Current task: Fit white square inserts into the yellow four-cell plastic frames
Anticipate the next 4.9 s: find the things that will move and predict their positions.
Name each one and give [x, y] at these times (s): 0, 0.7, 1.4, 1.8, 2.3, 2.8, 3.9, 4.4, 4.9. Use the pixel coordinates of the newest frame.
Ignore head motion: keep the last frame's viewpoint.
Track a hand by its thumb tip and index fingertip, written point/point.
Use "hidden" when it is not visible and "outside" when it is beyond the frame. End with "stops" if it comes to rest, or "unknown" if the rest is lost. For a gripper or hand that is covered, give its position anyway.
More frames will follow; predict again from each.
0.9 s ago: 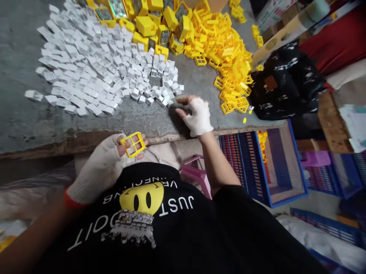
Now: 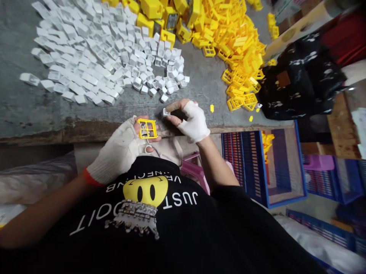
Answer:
yellow four-cell frame: [148, 129] [134, 128] [135, 132] [139, 137] [129, 127] [130, 129] [120, 120] [115, 117] [131, 128]
yellow box housing: [168, 38] [168, 38] [168, 38] [168, 38] [168, 38] [168, 38] [168, 38] [171, 25] [178, 109]
white square insert: [166, 112] [129, 123] [131, 129] [128, 126] [124, 122] [125, 124] [115, 115] [108, 112] [126, 123]
white square insert: hidden [163, 99] [144, 132] [139, 128] [132, 123] [133, 124] hidden [118, 112] [135, 124]
white square insert: hidden hidden hidden hidden [149, 103] [135, 132] hidden [121, 121] [136, 133]
white square insert: hidden hidden hidden hidden hidden hidden [117, 124] [111, 122] [127, 132]
left hand: [145, 119]/[145, 120] [131, 118]/[132, 118] [138, 128]/[132, 121] [143, 137]/[138, 129] [118, 115]/[129, 118] [123, 117]/[126, 119] [119, 110]/[125, 109] [113, 109]/[110, 105] [126, 114]/[128, 119]
right hand: [162, 116]/[161, 113] [165, 102]/[165, 99] [141, 134]/[148, 135] [145, 141]/[145, 141] [147, 105]/[144, 104] [155, 113]/[142, 109] [132, 125]/[124, 120] [180, 30]/[173, 19] [177, 116]/[173, 99]

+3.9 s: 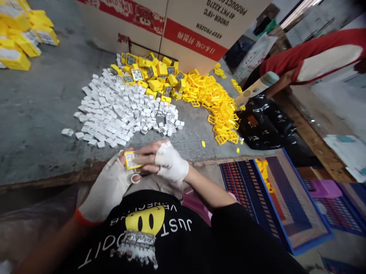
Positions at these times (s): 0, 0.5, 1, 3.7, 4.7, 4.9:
yellow four-cell frame: [133, 160] [128, 157] [141, 166] hidden hidden hidden
yellow box housing: [166, 100] [169, 93] [177, 147] hidden hidden hidden
yellow four-cell frame: hidden hidden hidden [199, 113] [126, 159] [127, 160]
yellow four-cell frame: hidden hidden hidden hidden [175, 119] [191, 119]
white square insert: [129, 157] [124, 154] [137, 162] hidden hidden hidden
white square insert: hidden [131, 153] [144, 162] hidden hidden hidden
white square insert: hidden [133, 160] [144, 170] hidden hidden hidden
white square insert: [130, 164] [125, 161] [137, 170] hidden hidden hidden
left hand: [134, 153]/[137, 151] [128, 152]/[125, 148] [139, 156]/[138, 159] [137, 166]/[136, 163] [126, 154]/[126, 151] [127, 156]/[127, 153]
right hand: [140, 162]/[134, 158] [175, 95]/[170, 89] [176, 151]/[172, 137] [196, 109]/[195, 104] [156, 140]/[157, 120] [174, 136]/[171, 130]

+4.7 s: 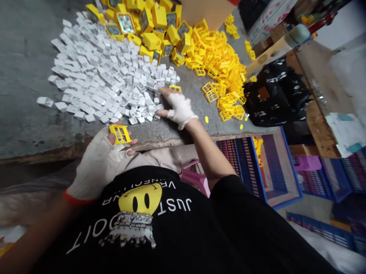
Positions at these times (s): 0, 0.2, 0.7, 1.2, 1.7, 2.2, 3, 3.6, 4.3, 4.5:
yellow four-cell frame: [121, 135] [122, 136] [138, 142] [144, 143] [142, 144] [145, 142] [141, 147] [139, 151] [137, 151] [134, 149]
yellow four-cell frame: [175, 90] [194, 90] stops
white square insert: hidden hidden [161, 120] [161, 125] [138, 140] [140, 139] [138, 145] [136, 149] [132, 148] [129, 147]
white square insert: hidden hidden hidden hidden hidden [152, 131] [146, 139] [140, 145] [139, 146] [135, 145]
white square insert: hidden hidden hidden hidden hidden hidden [159, 111] [147, 147] [143, 152] [140, 151]
left hand: [120, 129]/[120, 125] [121, 130]/[121, 128] [134, 136]/[136, 132] [138, 138]/[142, 138] [139, 139]/[139, 139] [143, 139]/[139, 134] unknown
right hand: [154, 115]/[154, 91] [173, 111]/[170, 104] [159, 118]/[158, 120] [157, 129]/[155, 127] [162, 115]/[156, 109] [147, 135]/[152, 131] [157, 114]/[157, 111] [145, 153]/[143, 149] [147, 153]/[135, 150] [149, 151]/[133, 145]

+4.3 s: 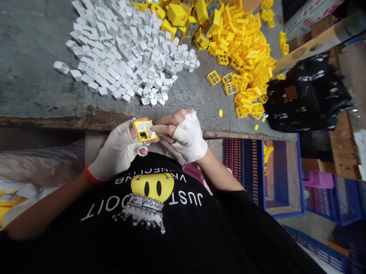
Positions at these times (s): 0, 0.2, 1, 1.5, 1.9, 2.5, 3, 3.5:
yellow four-cell frame: [145, 131] [142, 128] [146, 127] [149, 127] [143, 118] [139, 117] [158, 121] [154, 120]
yellow box housing: hidden hidden hidden hidden hidden [199, 33] [194, 106] [183, 104]
white square insert: [140, 126] [137, 125] [142, 125] [145, 126] [137, 114] [134, 113] [154, 117] [151, 116]
white square insert: [148, 126] [144, 124] [148, 123] [151, 122] [145, 114] [142, 112] [162, 118] [157, 117]
white square insert: [150, 134] [148, 132] hidden hidden [148, 121] [144, 120] [161, 126] [158, 124]
white square insert: hidden hidden [162, 102] [149, 132] [140, 122] [136, 121] [154, 125] [151, 124]
right hand: [154, 136]/[143, 131] [156, 135]/[141, 126] [164, 104]/[157, 104] [156, 132]/[149, 130] [171, 109]/[158, 99] [201, 31]/[201, 28] [199, 96]/[188, 88] [183, 112]/[179, 92]

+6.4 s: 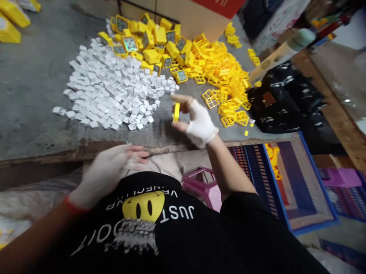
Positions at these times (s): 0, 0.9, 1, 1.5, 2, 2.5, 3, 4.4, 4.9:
yellow four-cell frame: [176, 113] [131, 147] [138, 147] [142, 156] [133, 150] [140, 150] [136, 159] [134, 147] [134, 149]
white square insert: hidden [154, 131] [149, 136] [140, 141] [132, 145] [139, 145] hidden [132, 143] [132, 146]
white square insert: hidden hidden hidden hidden hidden [168, 121] [152, 146] [138, 142] [138, 144]
white square insert: hidden hidden hidden hidden hidden [174, 106] [174, 106] [167, 123] [142, 151]
left hand: [147, 154]/[150, 153] [131, 140]/[133, 139] [136, 140]/[139, 138] [142, 147]/[142, 148] [128, 141]/[135, 146] [132, 140]/[138, 145] [139, 149]/[147, 142] [130, 140]/[132, 138] [132, 142]/[131, 141]
right hand: [166, 125]/[167, 102] [151, 135]/[149, 129] [147, 142]/[147, 138] [142, 156]/[138, 154] [156, 110]/[154, 110] [173, 122]/[167, 116] [155, 152]/[148, 149] [169, 127]/[165, 126] [153, 140]/[147, 139]

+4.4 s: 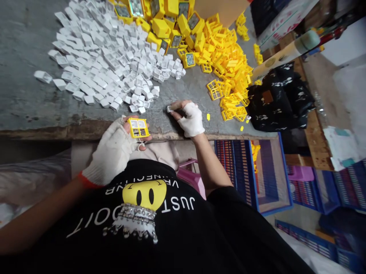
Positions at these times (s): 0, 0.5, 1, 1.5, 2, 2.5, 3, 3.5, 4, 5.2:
yellow four-cell frame: [138, 128] [139, 131] [133, 128] [135, 128] [139, 128] [142, 128] [139, 134] [144, 132] [142, 136] hidden
yellow box housing: [189, 60] [189, 60] [189, 60] [189, 60] [185, 49] [184, 108] [180, 117] [167, 122] [146, 140] hidden
white square insert: [141, 124] [142, 126] [134, 122] [137, 122] [141, 123] [144, 123] [141, 129] [147, 129] hidden hidden
white square insert: [170, 109] [144, 135] [138, 130] [141, 130] [143, 131] [146, 131] [143, 137] [148, 135] hidden hidden
white square insert: hidden hidden [150, 112] [147, 118] [144, 124] [140, 132] [136, 138] [141, 136] hidden hidden
left hand: [133, 120]/[134, 118] [136, 122]/[134, 122] [131, 124]/[127, 120] [136, 136]/[126, 125] unknown
right hand: [172, 113]/[167, 112] [156, 124]/[149, 123] [148, 117]/[149, 118] [132, 139]/[138, 139] [186, 60]/[191, 50] [178, 120]/[185, 109] [186, 120]/[181, 104] [164, 130]/[158, 110] [144, 149]/[136, 124] unknown

